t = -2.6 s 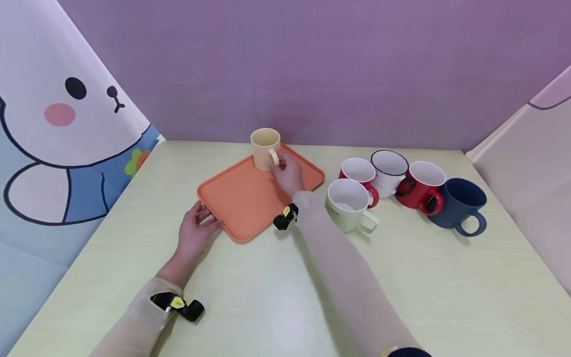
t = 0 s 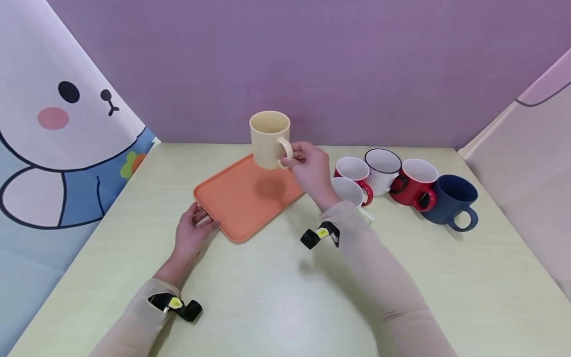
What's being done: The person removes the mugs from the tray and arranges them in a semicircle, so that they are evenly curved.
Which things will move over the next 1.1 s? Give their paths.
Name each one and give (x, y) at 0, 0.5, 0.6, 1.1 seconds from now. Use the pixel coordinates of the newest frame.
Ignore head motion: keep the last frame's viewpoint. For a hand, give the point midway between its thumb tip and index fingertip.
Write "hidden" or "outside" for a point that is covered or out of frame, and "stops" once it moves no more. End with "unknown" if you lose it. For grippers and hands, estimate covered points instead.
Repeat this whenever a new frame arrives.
cream yellow mug: (270, 140) (296, 134) (301, 135) (326, 139)
right hand: (281, 154) (308, 151) (314, 151) (339, 157)

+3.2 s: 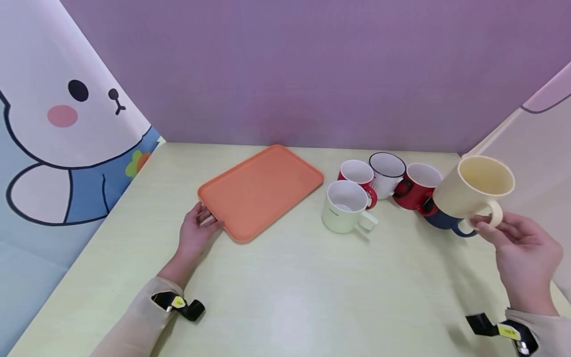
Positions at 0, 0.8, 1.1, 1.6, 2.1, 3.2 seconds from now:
cream yellow mug: (473, 188) (480, 212) (471, 221) (461, 228) (453, 232) (457, 232)
right hand: (482, 216) (484, 245) (477, 253) (463, 256) (454, 258) (472, 263)

